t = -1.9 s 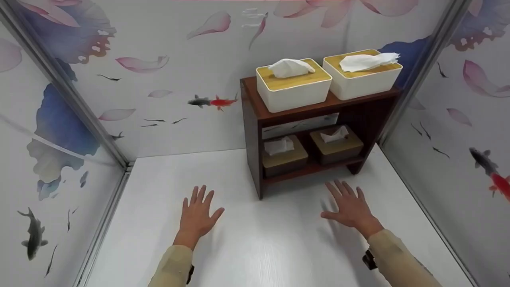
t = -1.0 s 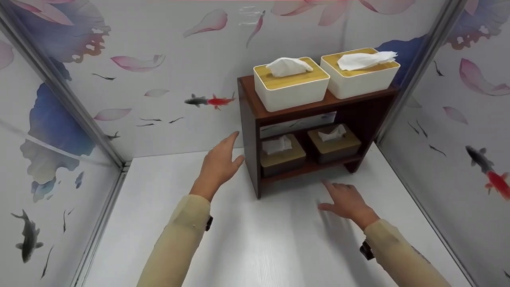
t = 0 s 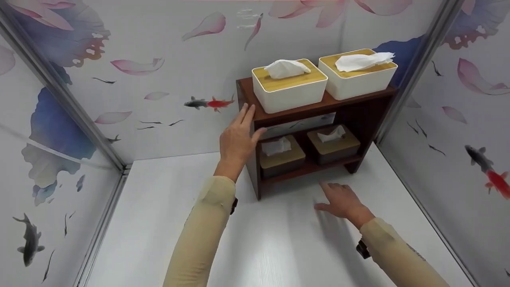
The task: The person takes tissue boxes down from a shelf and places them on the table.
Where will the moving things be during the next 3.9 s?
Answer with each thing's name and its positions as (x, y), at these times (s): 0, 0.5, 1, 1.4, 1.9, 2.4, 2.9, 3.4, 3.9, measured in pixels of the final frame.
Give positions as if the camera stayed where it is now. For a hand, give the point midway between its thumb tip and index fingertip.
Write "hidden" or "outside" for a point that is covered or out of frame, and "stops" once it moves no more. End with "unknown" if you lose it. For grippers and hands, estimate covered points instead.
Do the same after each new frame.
dark red wooden shelf: (312, 128) (311, 128) (312, 128) (312, 128) (308, 128) (302, 130) (296, 131) (286, 133) (271, 134)
left hand: (264, 119) (261, 118) (261, 118) (261, 118) (253, 118) (240, 119) (230, 120) (216, 121) (200, 123)
right hand: (321, 194) (321, 193) (329, 191) (331, 190) (337, 185) (361, 168) (382, 134) (370, 117) (352, 120)

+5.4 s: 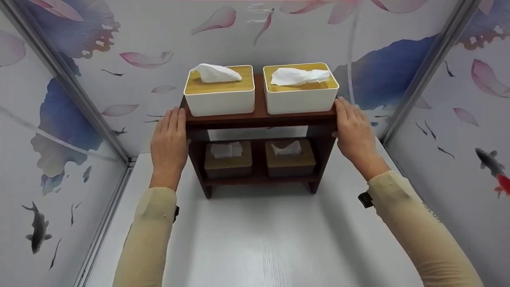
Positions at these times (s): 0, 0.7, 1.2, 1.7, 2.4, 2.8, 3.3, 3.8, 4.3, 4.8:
white tissue box with bamboo lid: (300, 88) (300, 88) (300, 88) (300, 88) (300, 88) (300, 87) (299, 91) (297, 91) (299, 95) (304, 102)
right hand: (339, 118) (338, 117) (338, 111) (326, 85) (309, 74) (301, 75) (298, 81) (295, 86) (297, 90) (302, 98)

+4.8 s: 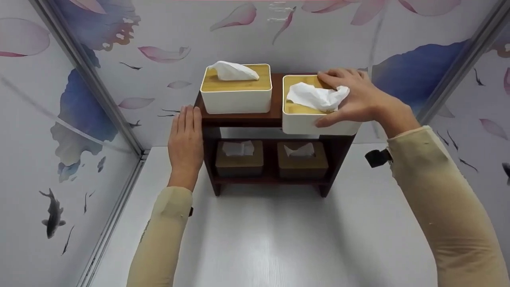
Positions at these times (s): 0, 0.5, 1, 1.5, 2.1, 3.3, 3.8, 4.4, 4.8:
white tissue box with bamboo lid: (322, 104) (324, 121) (316, 152) (315, 174) (325, 200) (353, 219) (355, 221) stops
right hand: (320, 100) (323, 118) (317, 150) (316, 174) (324, 198) (348, 216) (351, 219) (355, 219) (359, 219)

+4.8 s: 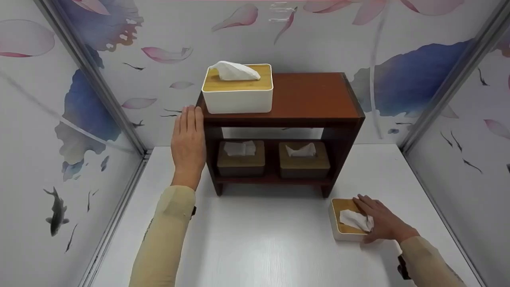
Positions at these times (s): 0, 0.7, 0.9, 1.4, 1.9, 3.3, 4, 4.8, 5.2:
right hand: (361, 220) (354, 203) (343, 200) (317, 191) (288, 179) (263, 90) (264, 93) (253, 91) (249, 94)

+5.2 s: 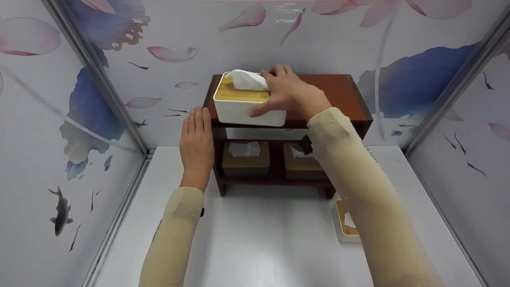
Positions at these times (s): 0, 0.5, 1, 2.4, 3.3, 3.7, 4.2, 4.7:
white tissue box with bamboo lid: (250, 99) (252, 101) (259, 109) (285, 160) (299, 193) (303, 205) (306, 215) (307, 222)
right hand: (258, 95) (258, 99) (265, 105) (292, 157) (303, 191) (305, 203) (309, 213) (311, 220)

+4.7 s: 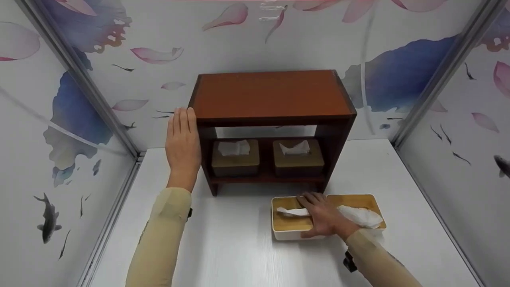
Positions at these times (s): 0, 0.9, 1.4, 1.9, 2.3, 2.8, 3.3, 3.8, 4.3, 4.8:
right hand: (302, 215) (301, 217) (300, 217) (291, 196) (288, 172) (285, 154) (283, 153) (282, 158) (284, 164) (284, 164)

